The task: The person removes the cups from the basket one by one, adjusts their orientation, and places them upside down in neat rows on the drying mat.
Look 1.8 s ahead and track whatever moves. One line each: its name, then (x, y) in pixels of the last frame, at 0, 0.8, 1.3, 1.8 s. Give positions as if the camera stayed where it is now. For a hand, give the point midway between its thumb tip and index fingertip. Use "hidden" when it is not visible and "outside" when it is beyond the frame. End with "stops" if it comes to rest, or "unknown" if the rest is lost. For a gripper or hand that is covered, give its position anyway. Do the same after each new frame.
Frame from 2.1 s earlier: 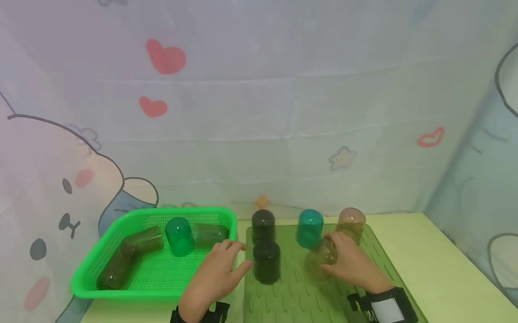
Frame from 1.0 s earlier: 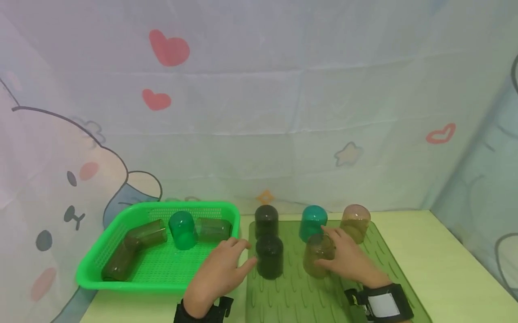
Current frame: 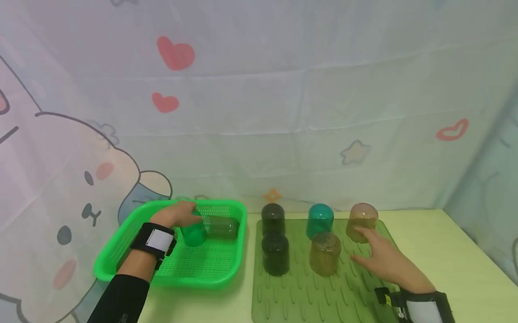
left hand: (212, 211) (207, 211) (208, 212) (199, 206)

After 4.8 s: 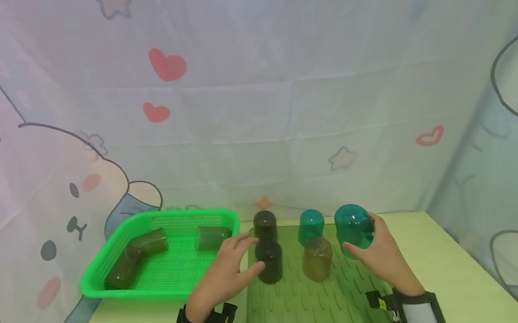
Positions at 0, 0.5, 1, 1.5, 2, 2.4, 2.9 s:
teal translucent cup: (355, 230) (363, 245) (363, 251) (363, 254) stops
left hand: (270, 245) (271, 249) (270, 249) (265, 249) (259, 250) (230, 232) (213, 228)
right hand: (354, 222) (364, 237) (364, 243) (366, 240) (364, 235) (347, 241) (343, 242)

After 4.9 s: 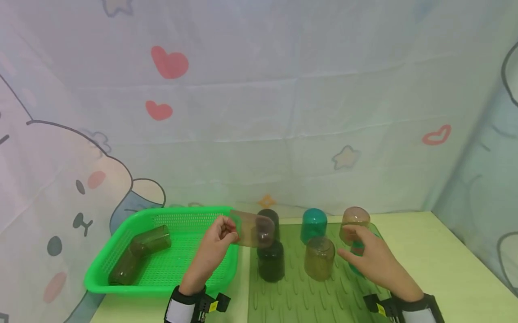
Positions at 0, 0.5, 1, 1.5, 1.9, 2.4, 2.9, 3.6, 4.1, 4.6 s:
pinkish translucent cup: (252, 230) (288, 243) (300, 246) (300, 255) (289, 284) (275, 297) stops
amber translucent cup: (151, 240) (151, 240) (151, 240) (151, 240) (151, 240) (151, 240) (151, 240) (151, 240) (162, 241) hidden
left hand: (246, 224) (279, 236) (291, 239) (274, 231) (251, 233) (248, 240) (250, 241) (213, 226) (185, 227) unknown
right hand: (340, 231) (318, 235) (312, 236) (309, 244) (291, 268) (274, 278) (272, 278) (310, 274) (327, 274) (337, 274)

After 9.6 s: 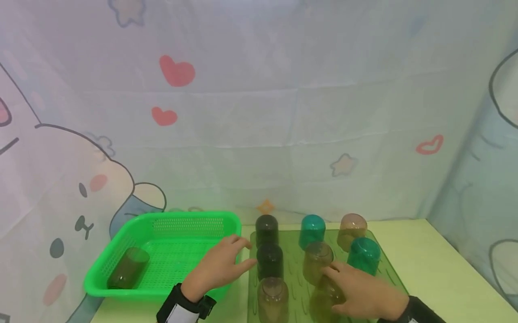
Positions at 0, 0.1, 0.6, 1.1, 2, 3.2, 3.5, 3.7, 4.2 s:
amber translucent cup: (129, 269) (129, 269) (129, 269) (129, 269) hidden hidden (150, 261) (160, 248) (180, 235)
left hand: (263, 248) (262, 250) (261, 255) (229, 242) unknown
right hand: (325, 280) (323, 281) (318, 281) (343, 266) (360, 257) (362, 257) (361, 258) stops

